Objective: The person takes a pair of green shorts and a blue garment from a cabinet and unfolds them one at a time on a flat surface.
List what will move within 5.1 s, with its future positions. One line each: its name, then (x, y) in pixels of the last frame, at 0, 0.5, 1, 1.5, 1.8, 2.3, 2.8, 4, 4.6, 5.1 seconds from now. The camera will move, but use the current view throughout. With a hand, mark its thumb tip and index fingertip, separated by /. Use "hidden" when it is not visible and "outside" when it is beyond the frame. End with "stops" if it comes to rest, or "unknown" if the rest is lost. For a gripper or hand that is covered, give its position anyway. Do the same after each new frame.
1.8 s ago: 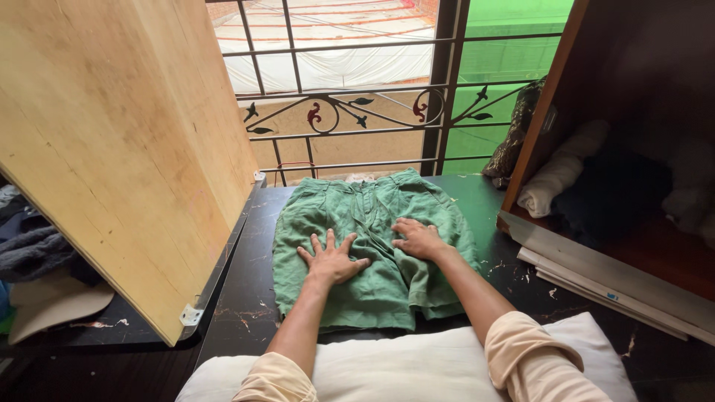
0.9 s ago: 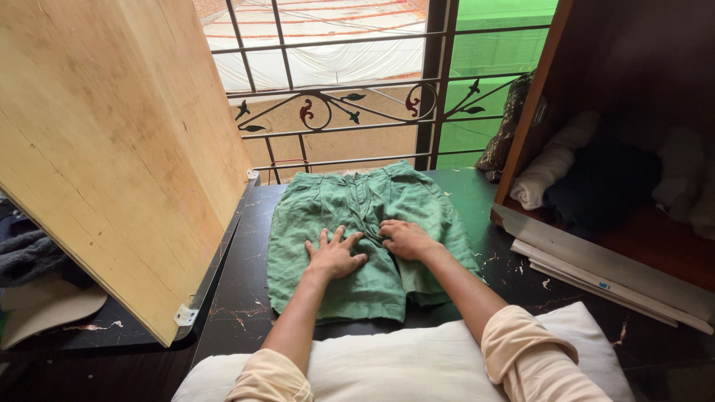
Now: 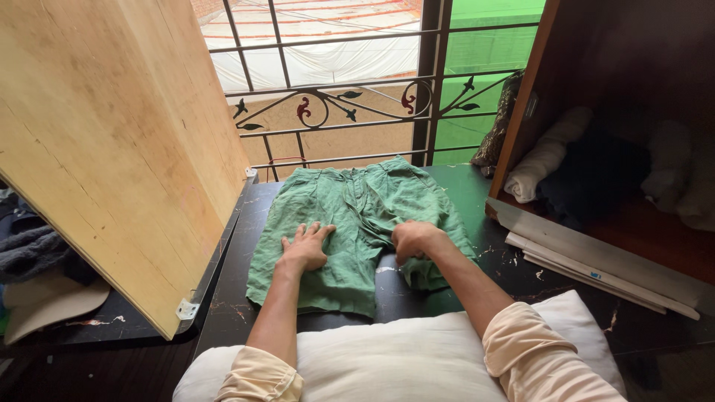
left hand: (315, 259)/(332, 226) (368, 270)/(374, 234) (337, 262)/(352, 235) (406, 248)/(383, 222) (374, 230)/(374, 213) (363, 213)/(357, 198) (360, 236)/(375, 216) (389, 272)/(392, 269) (374, 270)/(362, 235) (378, 251)/(365, 227)
right hand: (400, 264)/(402, 254) (410, 249)/(399, 238) (394, 224)/(393, 217) (397, 212)/(397, 202) (387, 218)/(388, 200) (421, 243)/(408, 226) (446, 220)/(433, 218) (475, 255)/(466, 250) (370, 267)/(372, 240) (380, 251)/(378, 233)

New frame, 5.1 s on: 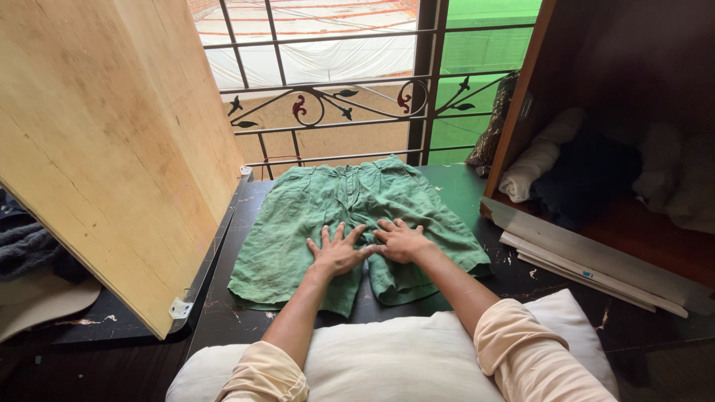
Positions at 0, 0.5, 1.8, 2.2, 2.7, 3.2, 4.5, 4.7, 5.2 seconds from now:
left hand: (375, 249)/(362, 225) (324, 234)/(312, 216) (359, 255)/(350, 227) (360, 265)/(356, 222) (355, 248)/(349, 225) (342, 233)/(333, 216) (341, 245)/(332, 225) (344, 243)/(332, 223) (338, 232)/(327, 214)
right hand: (377, 250)/(375, 232) (369, 252)/(368, 228) (377, 250)/(364, 242) (376, 261)/(369, 231) (369, 267)/(368, 235) (361, 251)/(365, 232) (374, 250)/(378, 228) (369, 246)/(376, 226) (363, 235)/(373, 216)

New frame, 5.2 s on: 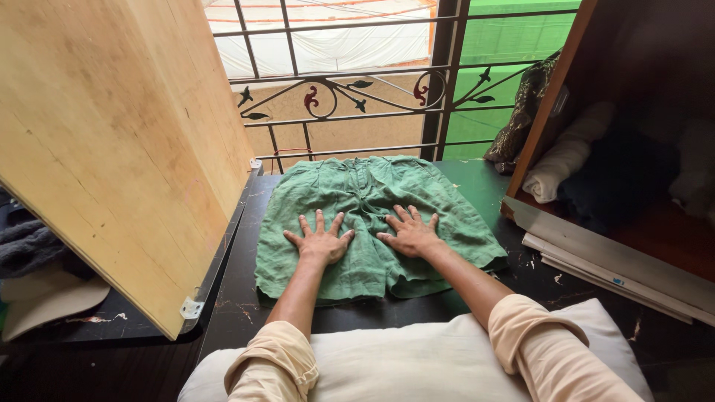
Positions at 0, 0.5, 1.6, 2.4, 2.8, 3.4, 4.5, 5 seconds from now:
left hand: (353, 233)/(340, 213) (352, 248)/(346, 220) (349, 245)/(349, 241) (336, 240)/(348, 222) (343, 236)/(356, 227) (310, 256)/(323, 223) (253, 238)/(279, 226) (281, 283)/(291, 285)
right hand: (379, 236)/(389, 216) (386, 248)/(392, 227) (363, 281)/(370, 253) (381, 237)/(377, 230) (380, 240)/(375, 220) (387, 216)/(379, 218) (390, 234)/(370, 234) (386, 282)/(374, 293)

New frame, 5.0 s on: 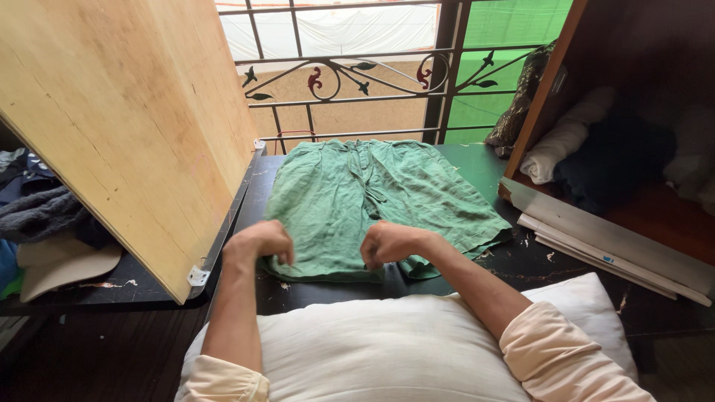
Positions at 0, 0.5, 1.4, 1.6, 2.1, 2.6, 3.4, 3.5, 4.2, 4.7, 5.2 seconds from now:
left hand: (282, 256)/(292, 259) (312, 258)/(330, 229) (325, 256)/(339, 243) (323, 255)/(338, 243) (338, 257)/(347, 221) (334, 247)/(324, 217) (362, 245)/(364, 235) (374, 246)/(377, 239) (397, 250)/(407, 242) (397, 260)/(411, 250) (402, 270)/(413, 251)
right hand: (383, 257)/(372, 267) (376, 267)/(367, 254) (383, 264)/(373, 260) (383, 264)/(376, 262) (374, 252)/(369, 251) (377, 268)/(365, 253) (381, 244)/(372, 240) (391, 230)/(384, 226) (482, 259)/(464, 230) (499, 223)/(490, 224) (477, 238)/(469, 228)

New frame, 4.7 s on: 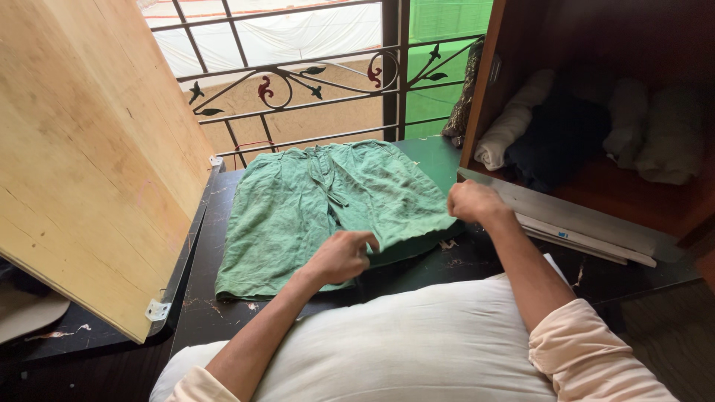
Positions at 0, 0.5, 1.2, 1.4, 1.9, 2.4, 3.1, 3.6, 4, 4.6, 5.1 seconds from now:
left hand: (360, 262)/(373, 250) (367, 271)/(377, 250) (364, 269)/(368, 262) (347, 262)/(352, 226) (339, 278)/(341, 235) (352, 270)/(348, 233) (359, 298)/(361, 268) (368, 316)/(367, 295) (374, 330)/(371, 303) (361, 315)/(362, 299) (358, 311)/(358, 294)
right hand: (458, 212)/(450, 214) (439, 229)/(431, 219) (443, 222)/(438, 215) (418, 240)/(416, 215) (425, 250)/(420, 221) (408, 239)/(406, 220) (373, 291)/(368, 274) (370, 319)/(371, 310) (372, 333)/(373, 320) (368, 318)/(373, 307) (366, 309)/(367, 296)

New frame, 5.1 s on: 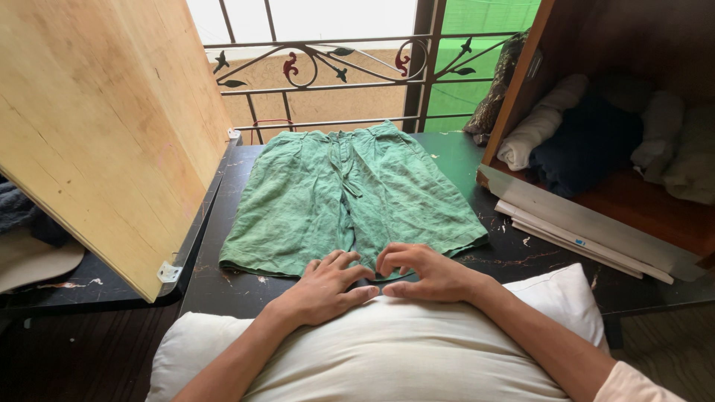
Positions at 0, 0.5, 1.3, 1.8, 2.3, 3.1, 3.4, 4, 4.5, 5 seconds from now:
rolled dark blue garment: (585, 146) (585, 146) (585, 146) (585, 146) (585, 146) (586, 141) (582, 146) (603, 148) (560, 133) (399, 100)
left hand: (372, 296)/(371, 279) (371, 285)/(368, 266) (443, 215)/(435, 200) (552, 203)/(547, 187) (603, 171)/(606, 147) (606, 176)/(605, 110) (601, 173)/(607, 110) (633, 168)/(639, 98) (595, 160)/(599, 74) (411, 119)/(406, 44)
right hand: (383, 295)/(383, 282) (387, 284)/(393, 271) (453, 194)/(459, 187) (574, 178)/(577, 173) (625, 166)/(629, 163) (615, 124)/(641, 125) (617, 119)/(650, 123) (701, 98)/(696, 115) (677, 68)/(663, 89) (472, 27)/(475, 47)

